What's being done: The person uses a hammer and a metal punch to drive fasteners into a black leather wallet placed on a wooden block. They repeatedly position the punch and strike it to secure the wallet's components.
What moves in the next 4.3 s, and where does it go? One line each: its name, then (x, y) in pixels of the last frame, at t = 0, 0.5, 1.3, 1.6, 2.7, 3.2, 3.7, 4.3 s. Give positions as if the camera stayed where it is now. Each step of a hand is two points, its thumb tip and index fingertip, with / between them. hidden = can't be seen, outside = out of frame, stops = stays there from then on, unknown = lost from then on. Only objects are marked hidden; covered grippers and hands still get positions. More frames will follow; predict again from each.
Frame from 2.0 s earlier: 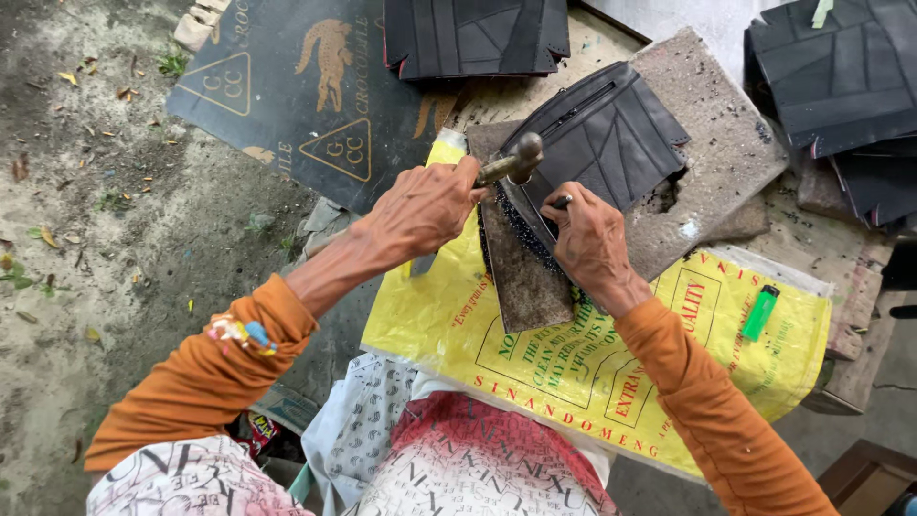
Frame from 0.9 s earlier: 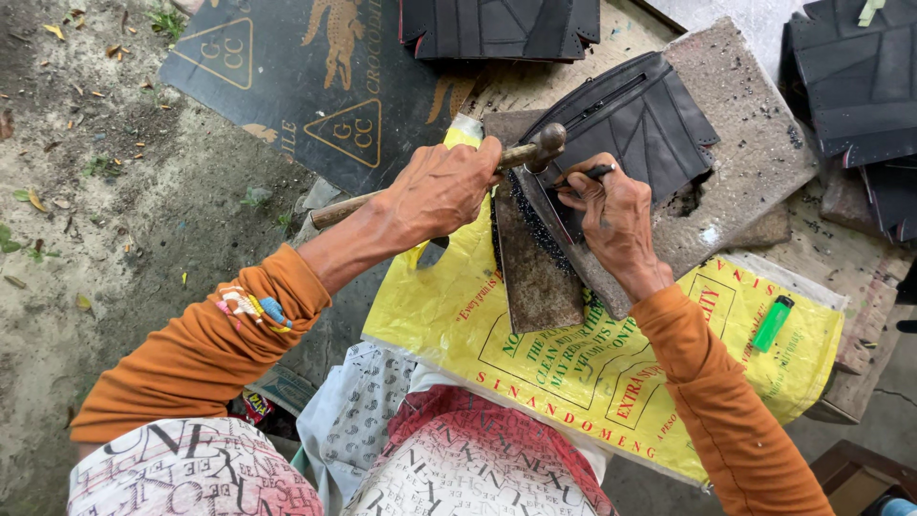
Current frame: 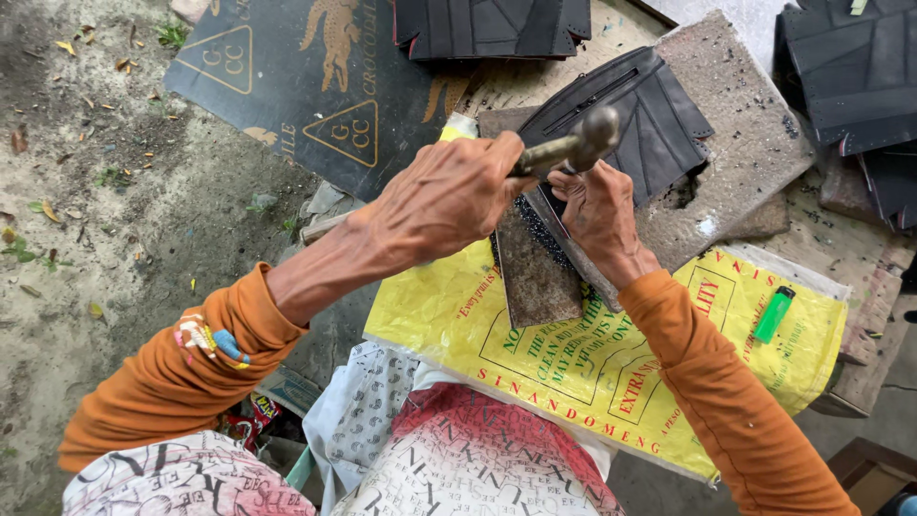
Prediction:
wooden-handled ball-peen hammer: (516, 166) (570, 55) (488, 159) (488, 160) (541, 111) (484, 165) (486, 160) (526, 133)
left hand: (524, 180)/(497, 171) (583, 107)/(559, 91) (491, 180)/(466, 168) (491, 181)/(464, 168) (547, 146)/(522, 132) (491, 181)/(462, 172) (488, 179)/(460, 169) (534, 157)/(502, 151)
right hand: (562, 167)/(558, 161) (564, 166)/(566, 176) (570, 168)/(565, 173) (571, 171)/(565, 173) (555, 167)/(562, 167) (564, 156)/(570, 174) (572, 169)/(564, 176) (557, 172)/(558, 181)

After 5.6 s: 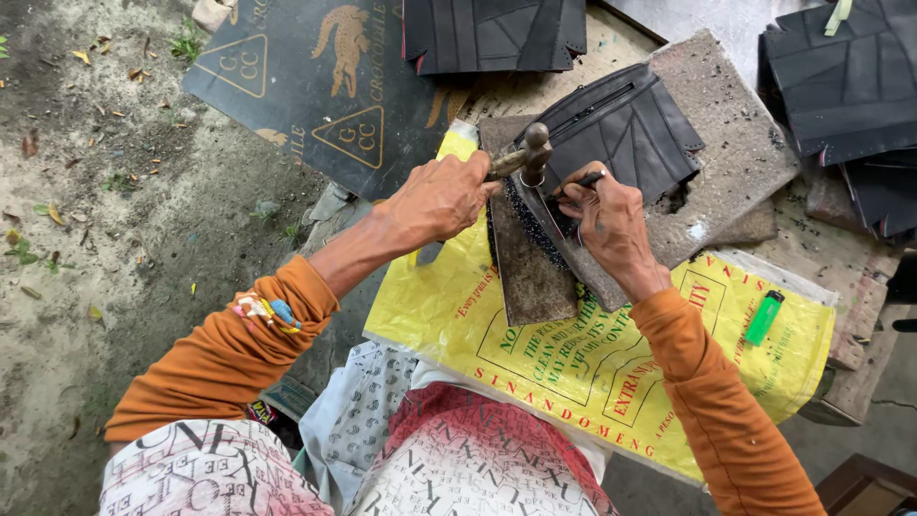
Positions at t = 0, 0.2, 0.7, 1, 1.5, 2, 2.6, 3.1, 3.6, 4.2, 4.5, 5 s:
wooden-handled ball-peen hammer: (491, 171) (490, 170) (471, 176) (538, 166) (518, 171) (381, 163) stops
slim dark metal punch: (580, 183) (580, 183) (574, 189) (570, 186) (574, 182) (559, 247) (741, 247) (650, 226) (655, 231) (653, 220) (652, 216) (602, 191)
black leather zip wallet with red lining: (612, 145) (612, 145) (612, 145) (612, 145) (612, 145) (612, 145) (627, 188) (638, 193) (647, 204) (627, 192) stops
left hand: (497, 186)/(472, 178) (494, 187)/(469, 178) (505, 183)/(475, 174) (560, 174)/(526, 168) (512, 187)/(493, 184) (421, 157)/(404, 124) (543, 136)/(557, 102) (585, 148)/(585, 140) (633, 108)/(627, 115) (558, 168)/(571, 144) (555, 157)/(564, 146) (556, 157)/(568, 141)
right hand: (577, 185)/(569, 188) (581, 185)/(568, 188) (566, 186)/(565, 199) (567, 183)/(567, 195) (565, 191)/(567, 187) (558, 240)/(547, 258) (760, 224)/(742, 246) (657, 215)/(636, 222) (661, 222)/(641, 225) (658, 211)/(642, 216) (652, 208)/(638, 210) (597, 184)/(589, 184)

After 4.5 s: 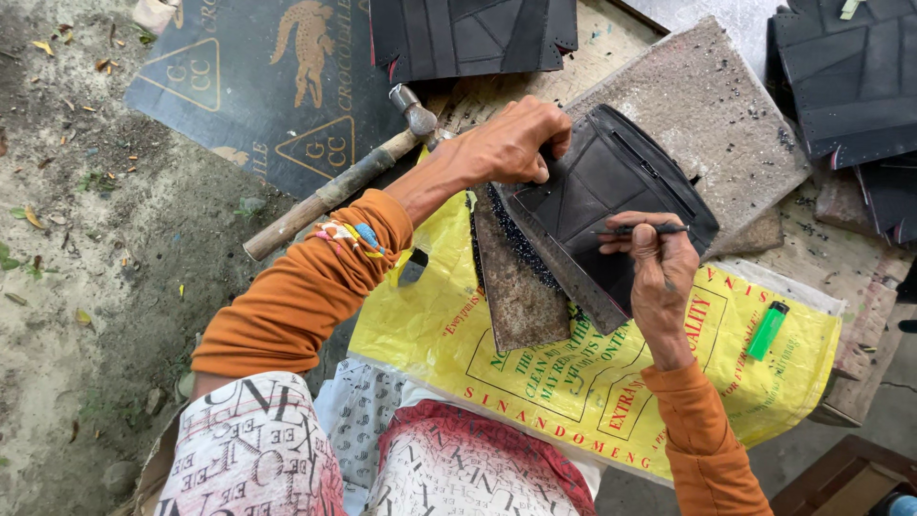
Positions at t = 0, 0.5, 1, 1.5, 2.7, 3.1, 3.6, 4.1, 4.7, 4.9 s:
wooden-handled ball-peen hammer: (345, 183) (345, 183) (345, 183) (350, 180) (502, 198) (519, 163) (476, 187) (480, 189) (449, 182) (442, 188)
slim dark metal punch: (643, 231) (589, 207) (566, 185) (568, 189) (549, 190) (546, 188) (553, 184) (582, 192) (569, 195) (577, 194)
left hand: (541, 166)/(549, 154) (542, 166)/(554, 149) (535, 154)/(538, 138) (390, 183)/(363, 144) (523, 224)/(483, 210) (535, 197)/(507, 186) (487, 209)/(447, 209) (493, 204)/(458, 196) (468, 196)/(429, 204) (465, 207)/(430, 205)
right hand: (643, 223)/(629, 223) (584, 200)/(576, 199) (560, 182)/(554, 191) (554, 186)/(553, 193) (546, 189)/(547, 193) (536, 192)/(542, 196) (535, 190)/(547, 191) (573, 184)/(566, 192) (560, 194)/(558, 200) (568, 188)/(565, 198)

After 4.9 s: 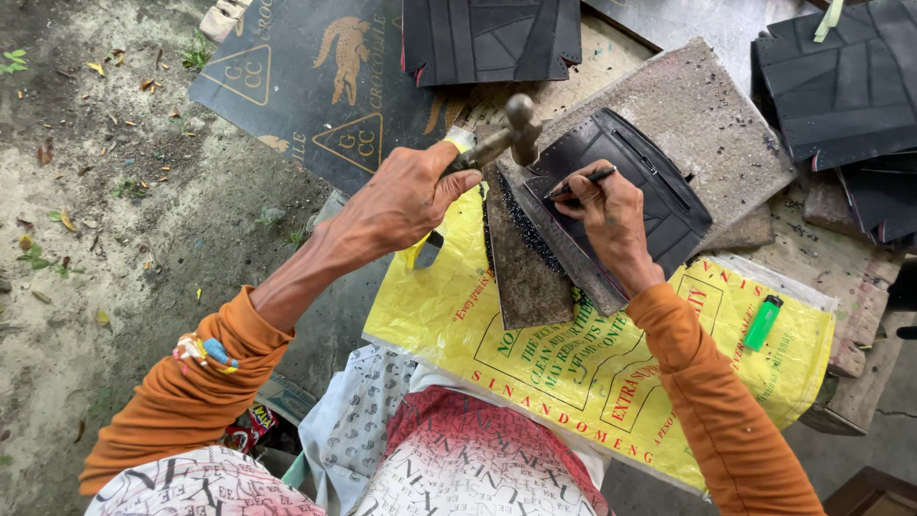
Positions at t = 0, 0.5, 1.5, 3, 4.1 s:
wooden-handled ball-peen hammer: (458, 165) (474, 163) (532, 156) (486, 170) (502, 180)
left hand: (479, 178)/(447, 180) (496, 177)/(454, 175) (566, 167)/(537, 155) (502, 186)/(469, 182) (516, 200)/(479, 198)
right hand: (574, 176)/(571, 187) (564, 182)/(563, 186) (551, 185)/(562, 188) (570, 186)/(570, 193) (563, 195)/(570, 196)

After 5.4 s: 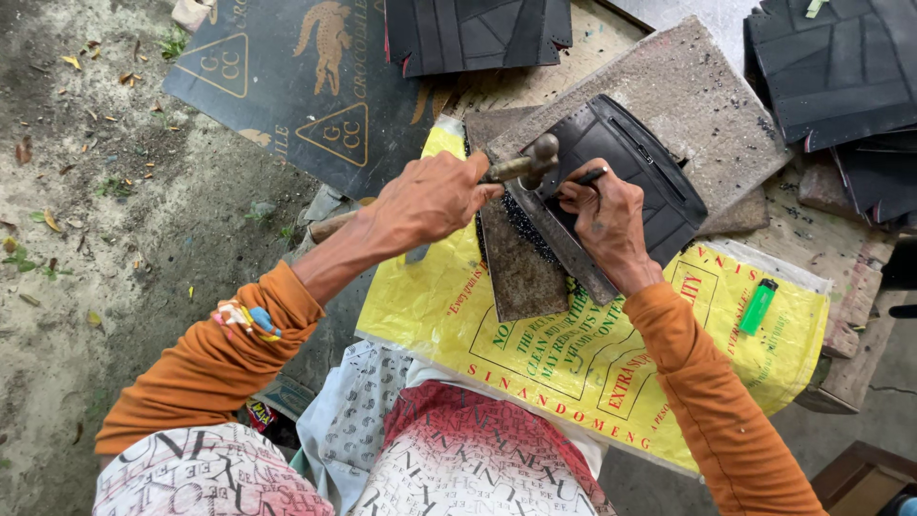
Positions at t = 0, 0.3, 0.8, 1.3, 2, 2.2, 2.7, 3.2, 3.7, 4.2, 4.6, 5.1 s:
wooden-handled ball-peen hammer: (480, 176) (460, 186) (492, 170) (460, 155) (486, 165) (488, 166) (531, 155) (558, 82) (499, 177) stops
slim dark metal punch: (582, 181) (603, 173) (590, 192) (585, 188) (576, 176) (577, 177) (572, 179) (568, 176) (595, 179) (599, 184) (590, 183) (584, 182)
left hand: (500, 192)/(465, 185) (509, 196)/(482, 181) (528, 174)/(502, 170) (485, 168)/(447, 170) (510, 184)/(471, 179) (513, 187)/(474, 180) (547, 179)/(516, 167) (564, 140)/(541, 129) (513, 191)/(476, 186) (514, 187)/(485, 181) (515, 189)/(484, 183) (521, 183)/(486, 178)
right hand: (575, 179)/(574, 185) (605, 164)/(599, 173) (580, 185)/(578, 190) (573, 182)/(575, 189) (562, 177)/(571, 179) (562, 175)/(571, 178) (558, 183)/(569, 177) (555, 184)/(562, 177) (575, 173)/(580, 178) (586, 180)/(583, 188) (578, 183)/(579, 188) (576, 178)/(578, 186)

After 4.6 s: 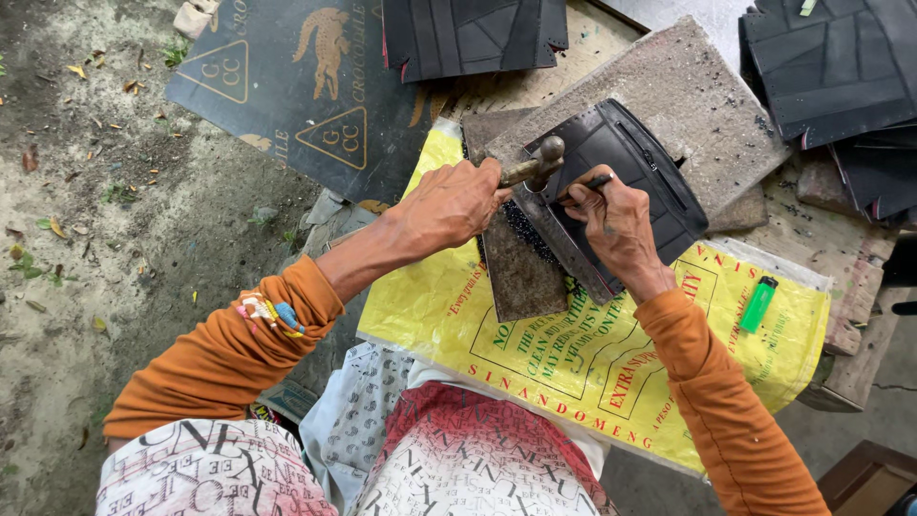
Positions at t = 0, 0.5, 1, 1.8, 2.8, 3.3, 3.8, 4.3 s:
wooden-handled ball-peen hammer: (497, 179) (494, 177) (541, 167) (500, 148) (473, 134) (473, 129) (470, 137) (465, 147)
slim dark metal punch: (586, 186) (581, 185) (578, 186) (601, 182) (702, 203) (732, 248) (755, 255) (586, 184)
black leather zip wallet with red lining: (616, 191) (616, 191) (616, 191) (616, 191) (594, 168) (593, 170) (592, 166) (583, 164)
left hand: (511, 193)/(480, 187) (517, 187)/(482, 182) (563, 185)/(529, 172) (530, 159)/(494, 164) (519, 142)/(491, 115) (519, 144)/(489, 123) stops
right hand: (574, 186)/(576, 191) (572, 181)/(574, 189) (563, 191)/(569, 186) (587, 174)/(593, 191) (715, 198)/(703, 205) (744, 242)/(730, 249) (766, 241)/(752, 243) (571, 179)/(568, 184)

